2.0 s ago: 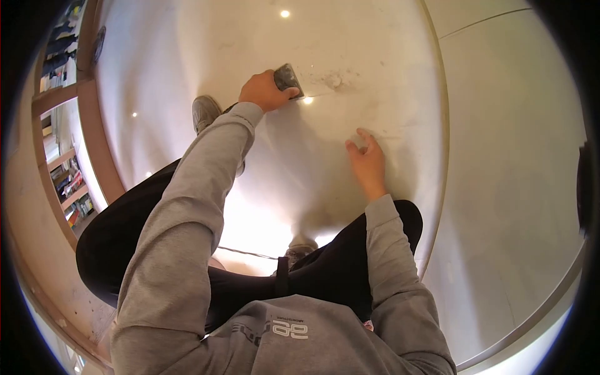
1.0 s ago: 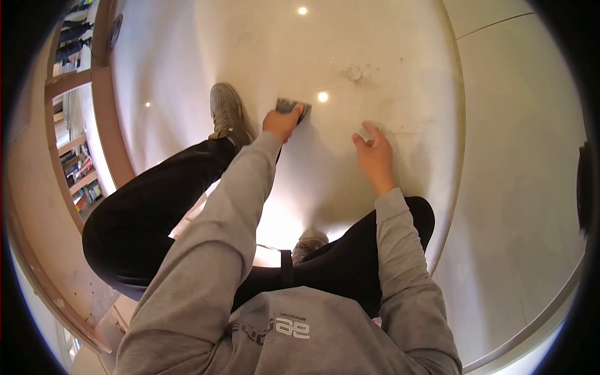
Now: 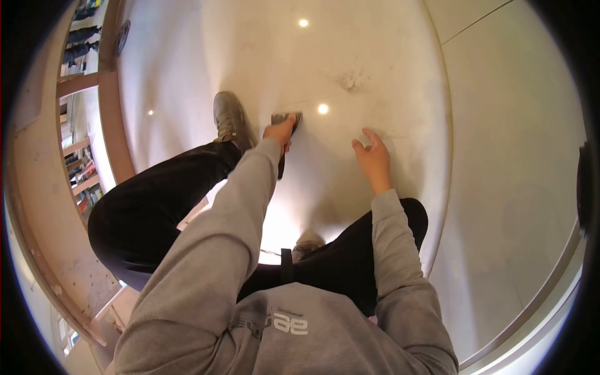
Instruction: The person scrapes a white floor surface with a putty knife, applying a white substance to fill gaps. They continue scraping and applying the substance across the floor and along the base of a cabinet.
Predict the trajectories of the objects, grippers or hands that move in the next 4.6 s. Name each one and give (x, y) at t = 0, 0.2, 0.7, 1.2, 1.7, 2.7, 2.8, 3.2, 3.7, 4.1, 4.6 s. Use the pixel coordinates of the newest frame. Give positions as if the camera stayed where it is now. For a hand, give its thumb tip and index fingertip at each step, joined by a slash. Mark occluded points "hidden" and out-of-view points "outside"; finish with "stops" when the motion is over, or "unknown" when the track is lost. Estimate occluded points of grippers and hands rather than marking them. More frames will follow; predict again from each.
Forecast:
putty knife with black and yellow handle: (285, 127) (283, 125) (284, 132) (281, 124) (282, 123) (284, 124) (284, 127) (283, 126) (291, 111) (338, 169) (381, 181)
left hand: (294, 116)/(290, 133) (295, 118)/(288, 133) (293, 121)/(287, 138) (292, 115)/(283, 132) (291, 114)/(285, 131) (291, 114)/(285, 132) (293, 118)/(288, 136) (293, 115)/(289, 133) (299, 103)/(293, 120) (330, 158)/(336, 162) (344, 157)/(346, 169)
right hand: (355, 143)/(365, 133) (355, 141)/(365, 130) (359, 142)/(369, 131) (356, 140)/(366, 128) (358, 141)/(369, 130) (358, 145)/(369, 133) (358, 147)/(370, 135) (365, 153)/(376, 142) (360, 156)/(371, 144) (335, 177)/(350, 159) (370, 188)/(388, 173)

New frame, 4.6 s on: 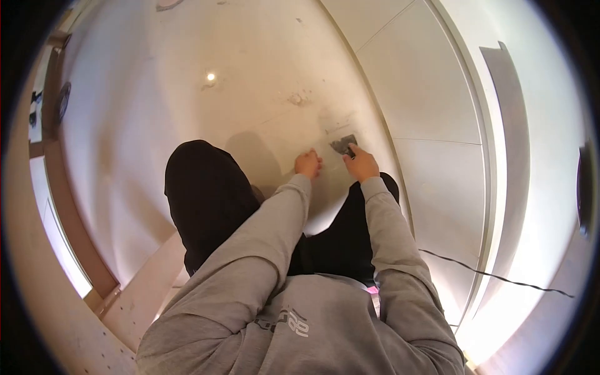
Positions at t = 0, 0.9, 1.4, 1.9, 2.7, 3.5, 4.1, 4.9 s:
putty knife with black and yellow handle: (349, 150) (346, 148) (360, 144) (358, 135) (348, 149) (353, 144) (353, 141) (358, 151)
left hand: (314, 148)/(318, 157) (338, 170)/(356, 179) (318, 152)/(337, 160) (330, 152)/(345, 163) (345, 141)/(346, 149) (352, 142)/(352, 147) (354, 136)/(355, 142) (355, 147)/(356, 154)
right hand: (344, 157)/(351, 144) (340, 154)/(343, 141) (357, 151)/(361, 134) (351, 139)/(357, 129) (346, 153)/(355, 140) (351, 149)/(357, 140) (351, 149)/(357, 139) (356, 156)/(364, 144)

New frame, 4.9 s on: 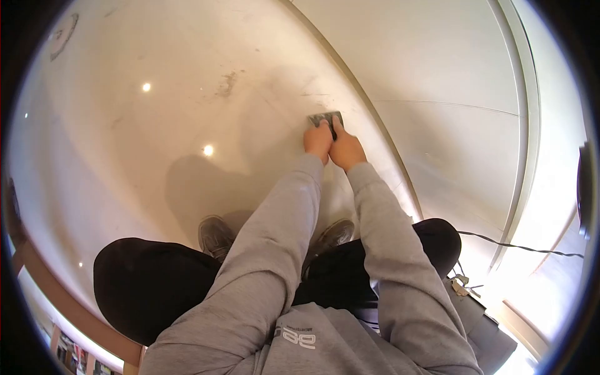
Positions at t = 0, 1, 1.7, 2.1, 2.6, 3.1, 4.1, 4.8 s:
putty knife with black and yellow handle: (330, 128) (351, 144) (348, 142) (350, 131) (355, 127) (357, 130) (356, 127) (369, 136)
left hand: (324, 123)/(327, 131) (340, 121)/(343, 133) (341, 111)/(336, 124) (340, 111)/(337, 124) (346, 114)/(341, 123) (348, 105)/(345, 119) (348, 101)/(343, 111) (353, 136)/(354, 151)
right hand: (330, 138)/(335, 118) (348, 124)/(342, 134) (348, 116)/(341, 126) (345, 111)/(340, 121) (347, 107)/(343, 117) (348, 113)/(344, 123) (349, 100)/(344, 108) (372, 137)/(376, 128)

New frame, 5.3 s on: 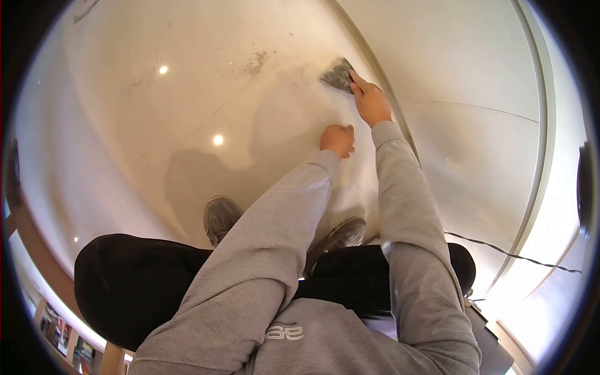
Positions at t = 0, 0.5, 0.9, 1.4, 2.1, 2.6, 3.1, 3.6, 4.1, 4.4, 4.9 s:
putty knife with black and yellow handle: (347, 82) (391, 122) (328, 80) (391, 112) (367, 95) (352, 92) (370, 78) (387, 127) (366, 115) stops
left hand: (350, 127)/(353, 139) (368, 143)/(368, 153) (359, 142)/(355, 153) (357, 134)/(359, 143) (357, 140)/(355, 151) (351, 140)/(349, 148) (351, 140)/(352, 149) (358, 111)/(369, 129) (353, 104)/(359, 114) (352, 102)/(355, 114) (351, 100)/(352, 110)
right hand: (354, 86)/(356, 73) (398, 122)/(396, 114) (342, 77)/(345, 76) (399, 119)/(397, 116) (370, 110)/(370, 108) (355, 111)/(356, 112) (371, 93)/(371, 90) (399, 136)/(395, 129) (377, 126)/(381, 122) (372, 126)/(375, 131) (370, 122)/(374, 130)

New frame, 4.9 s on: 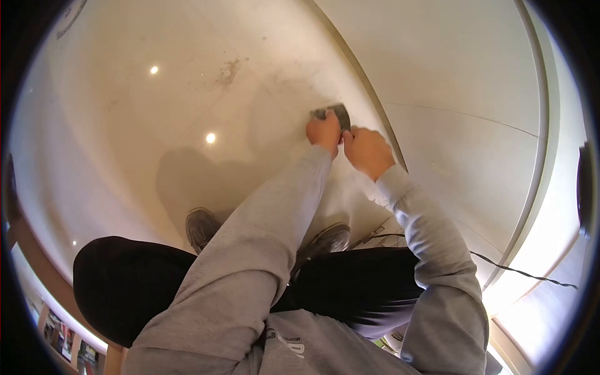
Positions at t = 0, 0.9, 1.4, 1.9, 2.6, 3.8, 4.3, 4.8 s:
putty knife with black and yellow handle: (342, 124) (340, 113) (340, 113) (349, 128) (352, 119) (356, 99) (357, 111) (353, 97)
left hand: (329, 105)/(331, 116) (332, 102)/(327, 115) (331, 100)/(329, 112) (334, 111)/(338, 125) (338, 97)/(342, 114) (344, 89)/(344, 105) (348, 94)/(345, 111) (343, 84)/(345, 103)
right hand: (347, 130)/(353, 137) (342, 126)/(351, 133) (341, 124)/(353, 129) (351, 132)/(357, 140) (356, 123)/(364, 131) (359, 113)/(364, 121) (358, 112)/(362, 122) (356, 106)/(360, 116)

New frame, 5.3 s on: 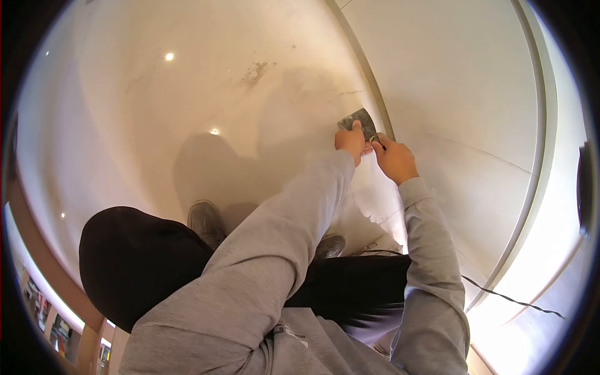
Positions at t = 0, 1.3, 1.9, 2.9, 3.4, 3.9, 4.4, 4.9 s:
putty knife with black and yellow handle: (369, 134) (325, 134) (321, 128) (324, 119) (315, 167) (330, 150) (329, 149) (335, 139)
left hand: (361, 128)/(364, 138) (309, 118)/(315, 124) (306, 111)/(303, 124) (309, 105)/(313, 115) (309, 142)/(307, 150) (333, 124)/(333, 138) (332, 119)/(331, 134) (337, 113)/(339, 125)
right hand: (380, 153)/(383, 149) (324, 143)/(338, 147) (322, 139)/(329, 139) (329, 131)/(339, 136) (325, 153)/(314, 166) (334, 127)/(324, 139) (336, 124)/(325, 137) (338, 115)/(329, 128)

